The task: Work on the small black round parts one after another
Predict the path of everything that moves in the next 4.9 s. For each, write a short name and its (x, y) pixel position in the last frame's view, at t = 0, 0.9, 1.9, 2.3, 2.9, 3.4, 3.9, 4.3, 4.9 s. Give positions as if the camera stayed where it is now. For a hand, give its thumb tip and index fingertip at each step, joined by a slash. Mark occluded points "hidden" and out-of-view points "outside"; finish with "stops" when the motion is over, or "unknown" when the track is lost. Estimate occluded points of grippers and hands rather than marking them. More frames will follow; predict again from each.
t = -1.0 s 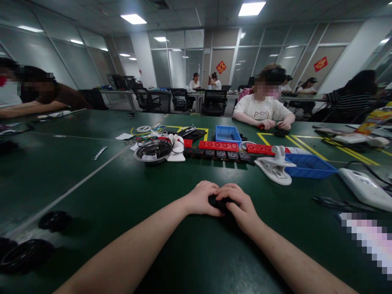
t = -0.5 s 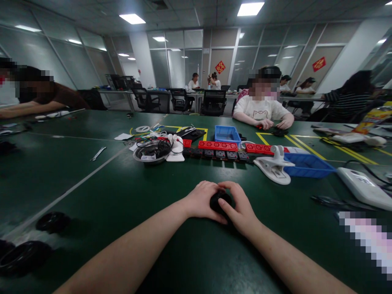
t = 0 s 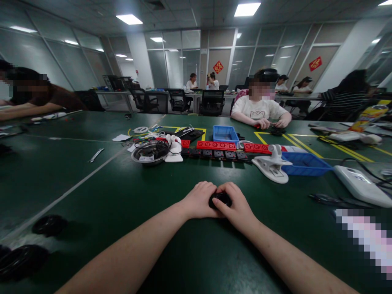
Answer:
left hand: (224, 216)/(216, 199) (225, 218)/(222, 195) (220, 214)/(222, 201) (224, 223)/(225, 192) (221, 212)/(221, 198) (219, 211)/(221, 199) (226, 219)/(224, 192) (222, 212)/(219, 197) (219, 213)/(223, 198)
right hand: (215, 199)/(217, 196) (226, 201)/(215, 194) (222, 201)/(212, 199) (220, 200)/(214, 190) (214, 198)/(223, 195) (224, 203)/(216, 201) (217, 197)/(218, 191) (216, 198)/(220, 195) (223, 200)/(214, 200)

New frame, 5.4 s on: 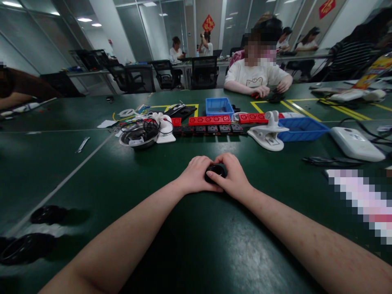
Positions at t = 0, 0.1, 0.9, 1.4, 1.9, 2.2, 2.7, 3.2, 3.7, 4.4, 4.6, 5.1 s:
left hand: (221, 190)/(215, 168) (220, 188)/(214, 169) (218, 186)/(219, 172) (220, 187)/(212, 172) (216, 183)/(216, 171) (217, 187)/(219, 169) (219, 183)/(214, 169) (218, 183)/(217, 170) (216, 184)/(216, 175) (222, 188)/(214, 170) (221, 185)/(214, 171) (219, 187)/(220, 171)
right hand: (208, 172)/(215, 167) (208, 171)/(215, 167) (218, 175)/(210, 174) (209, 171)/(215, 166) (216, 173)/(212, 170) (218, 175)/(211, 166) (212, 169)/(215, 163) (215, 171)/(211, 169) (221, 175)/(210, 178) (211, 169)/(213, 169) (210, 170)/(211, 169) (216, 171)/(208, 173)

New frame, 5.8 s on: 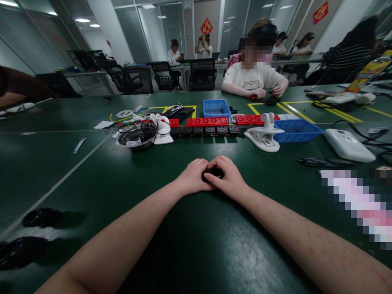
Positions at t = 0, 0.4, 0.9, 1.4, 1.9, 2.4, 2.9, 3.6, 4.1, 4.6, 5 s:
right hand: (206, 173)/(209, 171) (215, 177)/(209, 182) (207, 172)/(213, 168) (204, 175)/(208, 169) (213, 176)/(203, 178) (206, 171)/(212, 167) (208, 172)/(209, 168) (206, 173)/(210, 165) (206, 174)/(210, 168) (211, 175)/(205, 174) (207, 174)/(211, 164)

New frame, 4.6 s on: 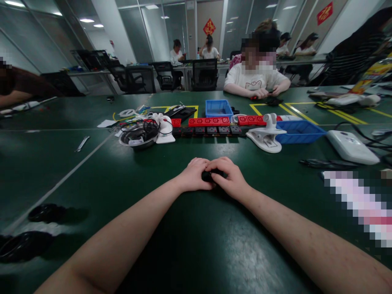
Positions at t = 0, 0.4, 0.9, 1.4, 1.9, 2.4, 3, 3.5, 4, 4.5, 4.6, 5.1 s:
small black round part: (213, 176) (213, 173) (213, 189) (215, 204) (217, 196) (211, 195) (216, 193) (213, 191) (215, 192) (215, 191) (212, 193) (215, 195)
left hand: (214, 186)/(215, 170) (214, 182)/(213, 170) (218, 199)/(215, 187) unknown
right hand: (213, 174)/(207, 174) (209, 173)/(214, 164) (216, 188)/(210, 183) (223, 197)/(210, 194) (209, 199)/(217, 191) (219, 195)/(205, 186) (211, 195)/(218, 174) (219, 194)/(211, 184) (209, 198)/(213, 178) (213, 197)/(210, 184) (219, 200)/(206, 188) (213, 199)/(213, 176)

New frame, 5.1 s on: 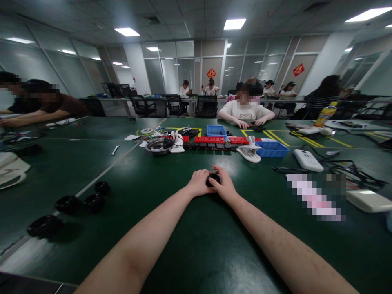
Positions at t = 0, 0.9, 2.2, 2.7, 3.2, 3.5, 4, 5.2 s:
right hand: (211, 179)/(211, 166) (216, 179)/(206, 177) (209, 178)/(209, 174) (212, 174)/(214, 174) (212, 179)/(210, 173) (213, 183)/(206, 182) (208, 179)/(210, 173) (212, 179)/(210, 173)

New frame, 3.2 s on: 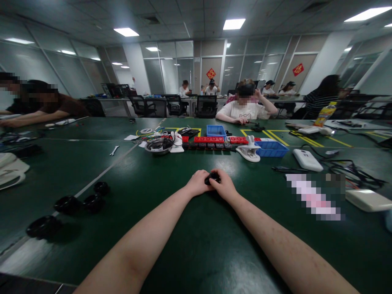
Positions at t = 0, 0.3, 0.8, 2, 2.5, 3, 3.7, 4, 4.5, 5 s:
right hand: (211, 179)/(210, 173) (213, 183)/(205, 182) (208, 179)/(209, 173) (211, 179)/(210, 173) (210, 177)/(215, 175) (215, 181)/(209, 179) (211, 175)/(215, 172) (210, 177)/(215, 176) (215, 180)/(209, 179) (211, 176)/(211, 171)

